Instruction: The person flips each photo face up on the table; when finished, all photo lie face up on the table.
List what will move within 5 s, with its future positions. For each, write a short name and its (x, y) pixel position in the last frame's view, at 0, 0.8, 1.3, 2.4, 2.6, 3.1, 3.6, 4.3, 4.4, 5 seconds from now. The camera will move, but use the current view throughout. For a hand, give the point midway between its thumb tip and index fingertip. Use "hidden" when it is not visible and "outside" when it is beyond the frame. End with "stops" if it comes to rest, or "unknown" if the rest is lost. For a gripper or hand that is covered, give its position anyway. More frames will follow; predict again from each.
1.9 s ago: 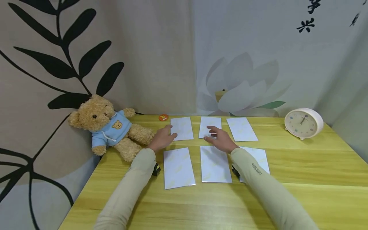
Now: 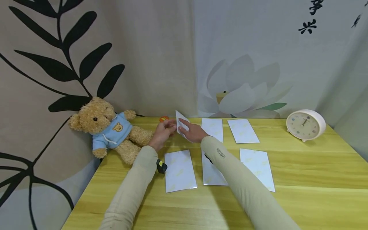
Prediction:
left hand: (173, 123) (175, 115) (174, 120) (172, 128) (172, 127) (186, 124) (201, 129) (197, 124) (198, 122) (204, 121)
right hand: (176, 123) (176, 115) (181, 116) (188, 126) (189, 126) (206, 124) (218, 128) (207, 128) (205, 127) (205, 122)

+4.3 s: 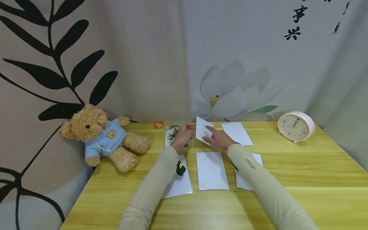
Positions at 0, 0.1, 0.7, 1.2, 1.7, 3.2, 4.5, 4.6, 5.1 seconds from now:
sunflower photo: (205, 131) (205, 131) (206, 129) (205, 130) (201, 123) (205, 135) stops
left hand: (191, 128) (192, 126) (198, 125) (201, 120) (199, 123) (192, 127) (218, 128) stops
right hand: (201, 132) (199, 131) (199, 126) (203, 121) (205, 121) (213, 130) (239, 131) (239, 133) (236, 133)

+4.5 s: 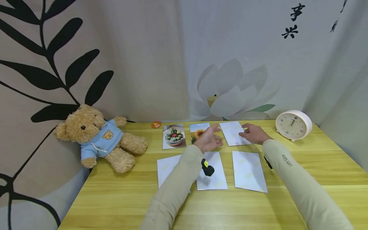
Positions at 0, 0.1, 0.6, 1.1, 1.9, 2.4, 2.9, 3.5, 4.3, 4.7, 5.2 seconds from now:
green foliage photo: (235, 133) (235, 133) (233, 133) (231, 130) (229, 129) (229, 123) (232, 126) (234, 133) stops
left hand: (216, 127) (217, 127) (215, 126) (218, 127) (223, 122) (228, 120) (222, 126) (220, 124) (201, 117) (173, 138) (154, 163)
right hand: (237, 131) (237, 132) (234, 132) (228, 127) (223, 122) (229, 116) (240, 119) (244, 126) (240, 130) (227, 135) (197, 151)

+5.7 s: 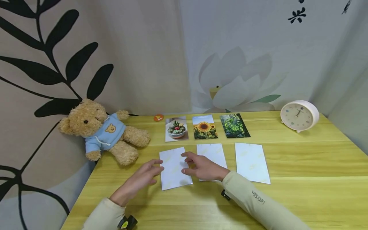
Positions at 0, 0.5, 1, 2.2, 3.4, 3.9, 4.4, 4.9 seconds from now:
croissant photo: (175, 168) (174, 165) (178, 164) (179, 156) (177, 151) (173, 161) stops
left hand: (160, 163) (157, 157) (161, 152) (175, 142) (167, 150) (163, 156) stops
right hand: (178, 162) (172, 165) (166, 157) (175, 144) (187, 144) (182, 151) stops

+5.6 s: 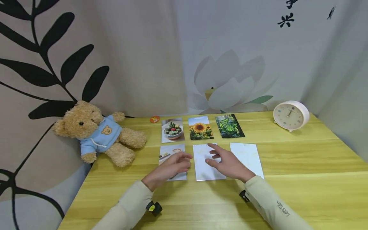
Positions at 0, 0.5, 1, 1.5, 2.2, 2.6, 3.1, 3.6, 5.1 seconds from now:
fruit tart photo: (208, 162) (209, 162) (201, 158) (198, 153) (200, 147) (200, 147) (202, 153) (205, 161) (204, 159)
left hand: (189, 159) (192, 155) (188, 146) (194, 144) (192, 147) (187, 146) (187, 150) (193, 155) (230, 159)
right hand: (203, 151) (208, 155) (191, 152) (194, 146) (207, 139) (209, 140) (211, 145) (214, 150) (246, 162)

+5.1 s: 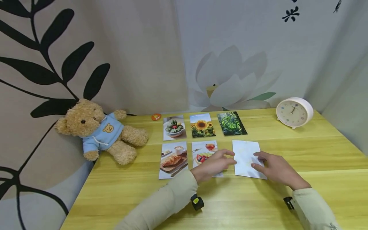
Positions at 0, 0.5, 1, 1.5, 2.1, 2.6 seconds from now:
autumn leaves photo: (248, 159) (245, 157) (240, 153) (241, 146) (243, 142) (244, 156)
left hand: (233, 157) (231, 151) (232, 145) (240, 141) (235, 147) (235, 158)
right hand: (248, 160) (242, 158) (236, 146) (241, 140) (254, 137) (256, 148)

